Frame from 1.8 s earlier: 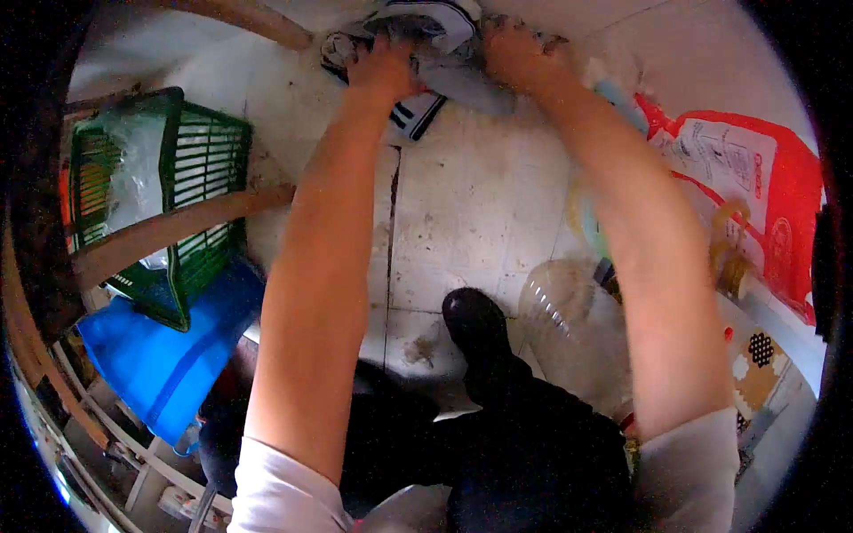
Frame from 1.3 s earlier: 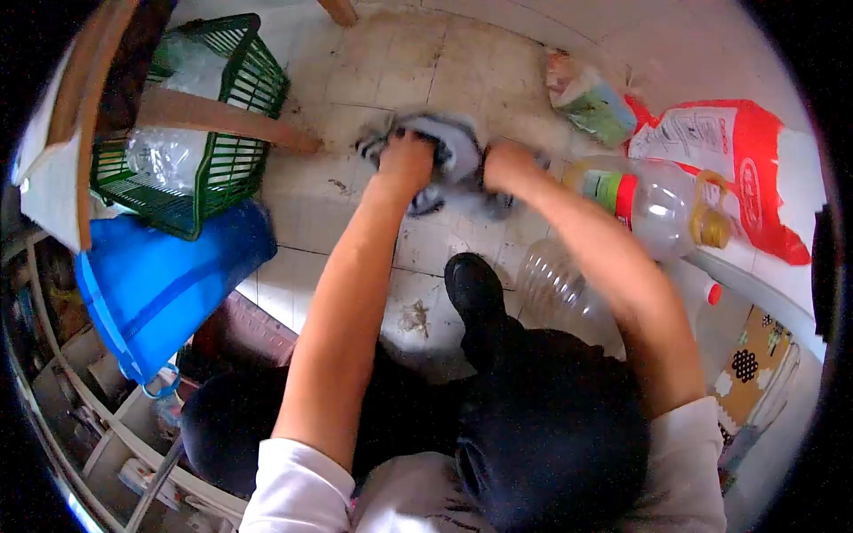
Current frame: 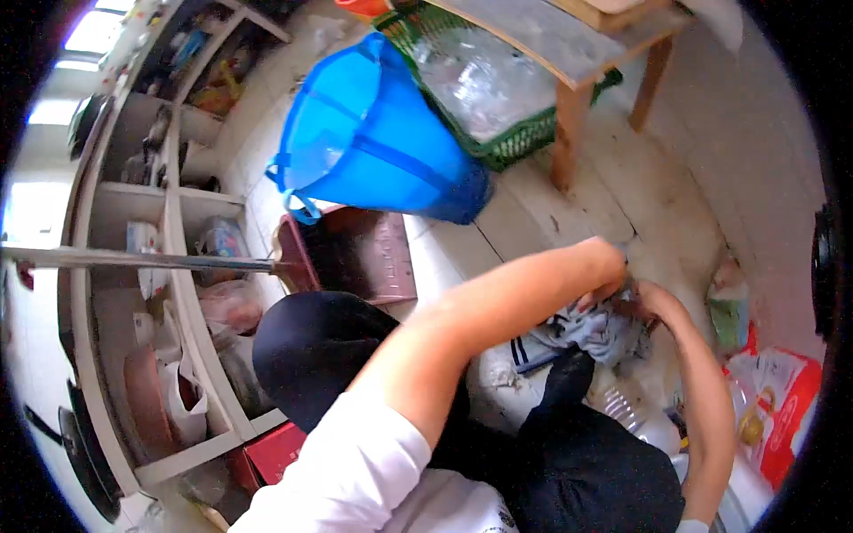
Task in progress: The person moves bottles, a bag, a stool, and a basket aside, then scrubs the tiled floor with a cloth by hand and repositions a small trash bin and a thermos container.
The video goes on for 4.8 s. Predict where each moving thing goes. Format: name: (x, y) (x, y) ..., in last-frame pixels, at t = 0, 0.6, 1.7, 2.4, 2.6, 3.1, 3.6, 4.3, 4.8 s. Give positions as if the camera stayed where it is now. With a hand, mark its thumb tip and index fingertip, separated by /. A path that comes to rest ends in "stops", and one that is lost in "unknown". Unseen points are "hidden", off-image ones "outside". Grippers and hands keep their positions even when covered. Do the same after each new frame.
gray striped cloth: (589, 330) (590, 309) (590, 309) (590, 309) (590, 309) (590, 309) (590, 309) (611, 312) (636, 266)
blue tote bag: (373, 140) (371, 144) (368, 188) (581, 281) (657, 271) (673, 168) (674, 163) (675, 156) (675, 156)
left hand: (578, 310)/(588, 293) (264, 166)/(242, 145) (216, 112)/(250, 85) unknown
right hand: (623, 295)/(635, 274) (506, 223)/(504, 197) (220, 177)/(229, 154) unknown

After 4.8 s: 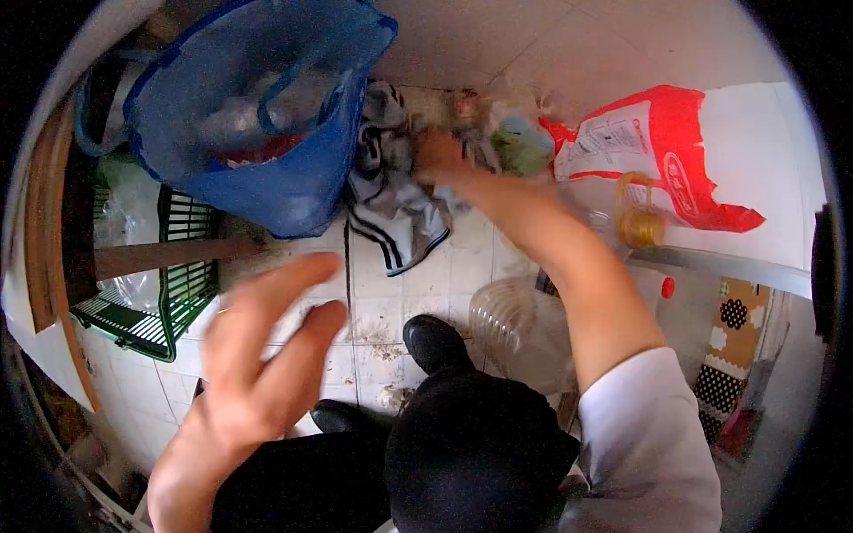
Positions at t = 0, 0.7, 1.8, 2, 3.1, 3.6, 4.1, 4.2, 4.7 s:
gray striped cloth: (404, 180) (416, 203) (429, 243) (431, 241) (418, 242) (395, 258) (392, 273) (397, 256) (396, 255)
small plastic bag with green packet: (513, 136) (513, 136) (478, 123) (462, 107) (514, 141) stops
large clear jug with red cap: (520, 330) (520, 330) (520, 330) (520, 330) (520, 330) (535, 342) (478, 203) (459, 134) (444, 102)
left hand: (310, 317)/(336, 298) (413, 222)/(392, 159) (394, 248)/(393, 228) (394, 246)/(391, 228) (382, 251)/(377, 239) (354, 282)/(348, 276) stops
right hand: (418, 169)/(420, 144) (419, 142)/(417, 118) (505, 86)/(497, 76) (515, 85)/(511, 80) (639, 225)/(647, 204) (592, 383)/(597, 359) (581, 147)/(584, 124) (539, 87)/(550, 75) (505, 19)/(520, 14)

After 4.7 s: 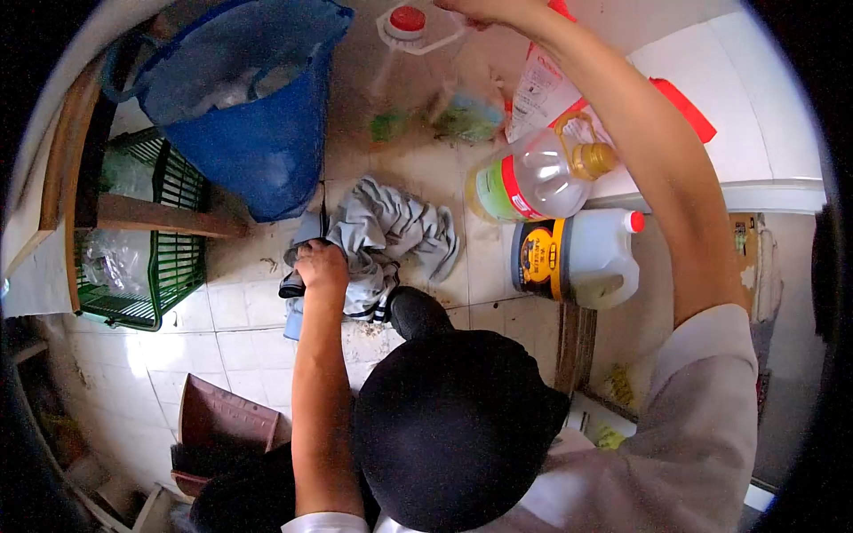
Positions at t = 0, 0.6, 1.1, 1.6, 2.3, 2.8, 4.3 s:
oil bottle with gold cap: (533, 179) (533, 179) (537, 181) (531, 187) (585, 72) (572, 66) (568, 74)
right hand: (441, 1)/outside (602, 176)/(623, 152) (580, 142)/(560, 120) (601, 135)/(601, 132) (660, 69)/(662, 76) (656, 55)/(654, 55) (607, 80)/(602, 95)

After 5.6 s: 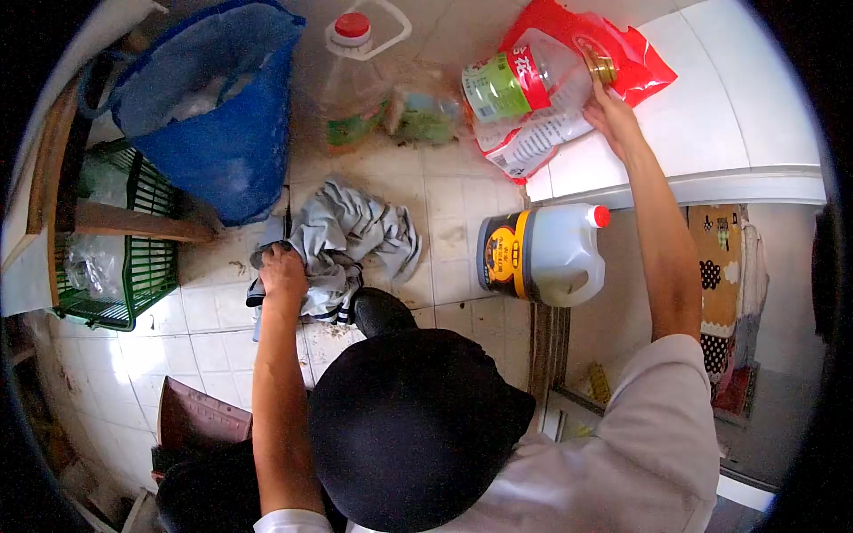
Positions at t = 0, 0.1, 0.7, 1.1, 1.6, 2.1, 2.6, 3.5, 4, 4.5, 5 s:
gray striped cloth: (341, 247) (341, 245) (340, 246) (340, 247) (339, 246) (343, 246) (339, 245) (339, 246) (344, 245) (342, 190) (342, 184)
oil bottle with gold cap: (530, 80) (531, 83) (514, 73) stops
jug with yellow and black label: (541, 255) (541, 255) (542, 256) (534, 233) (513, 179) (499, 143) (487, 138) (475, 138) stops
left hand: (293, 270)/(289, 259) (293, 270)/(288, 260) (295, 273)/(291, 261) (296, 267)/(292, 258) (296, 272)/(290, 260) (295, 280)/(288, 264) (293, 281)/(288, 267) (294, 269)/(289, 258) (297, 274)/(289, 252) (300, 218)/(297, 176) (324, 224)/(312, 199)
right hand: (597, 80)/(586, 90) (597, 85)/(588, 97) (599, 228)/(608, 222) (575, 232)/(576, 241) (563, 165)/(564, 176) (550, 126)/(553, 141) (545, 109)/(540, 121) (554, 92)/(540, 104) (555, 116)/(560, 111) (386, 196)/(377, 169) (361, 194)/(370, 167)

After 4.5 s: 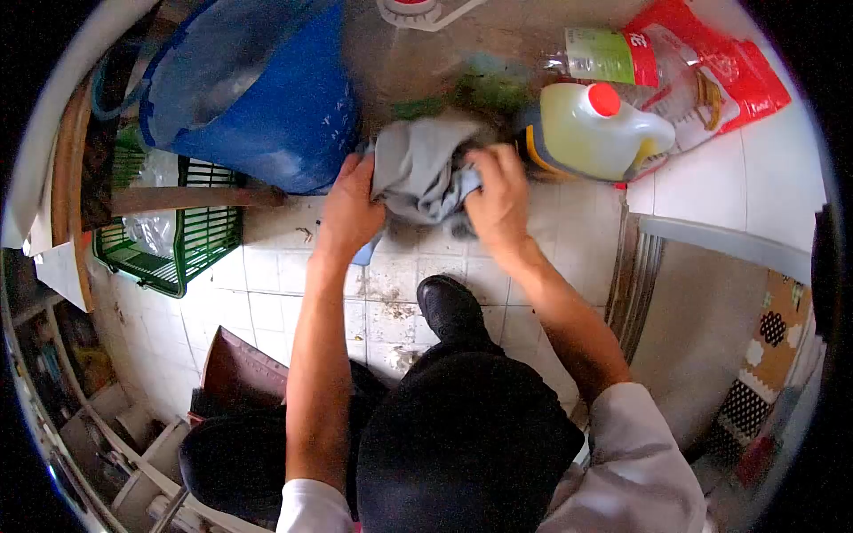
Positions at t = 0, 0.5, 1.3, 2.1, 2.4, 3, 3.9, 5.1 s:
gray striped cloth: (424, 173) (427, 160) (620, 207) (512, 249) (497, 203) (455, 307) (334, 263) (260, 297)
left hand: (373, 199)/(373, 152) (403, 201)/(392, 171) (575, 226)/(592, 189) (447, 252)/(459, 216) (453, 196)/(468, 141) (414, 331)/(410, 299) (293, 300)/(291, 257) (264, 331)/(248, 307)
right hand: (475, 187)/(467, 154) (447, 173)/(461, 144) (620, 227)/(633, 213) (539, 259)/(552, 238) (513, 226)/(538, 203) (490, 318)/(485, 296) (372, 275)/(358, 235) (280, 300)/(252, 283)

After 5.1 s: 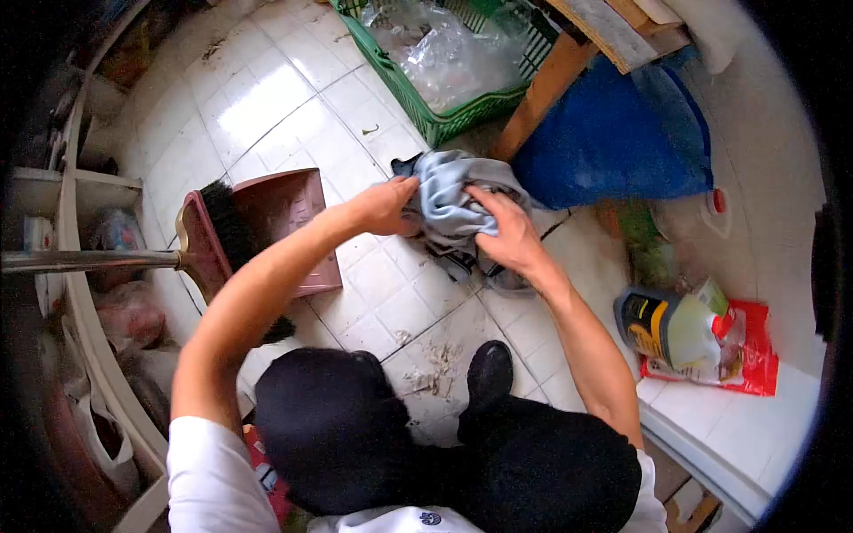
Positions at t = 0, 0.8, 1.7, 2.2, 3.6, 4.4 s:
gray striped cloth: (456, 207) (466, 209) (448, 143) (455, 160) (448, 212) (413, 226)
green plastic basket: (446, 60) (446, 60) (446, 60) (446, 60) (380, 94) (189, 105)
left hand: (409, 228)/(412, 196) (461, 198)/(446, 163) (476, 157)/(477, 142) (466, 168)/(466, 162) (311, 138)/(310, 147) (192, 115)/(196, 126)
right hand: (486, 233)/(476, 194) (489, 227)/(489, 203) (494, 178)/(502, 153) (473, 163)/(491, 145) (473, 234)/(478, 215) (456, 228)/(465, 213)

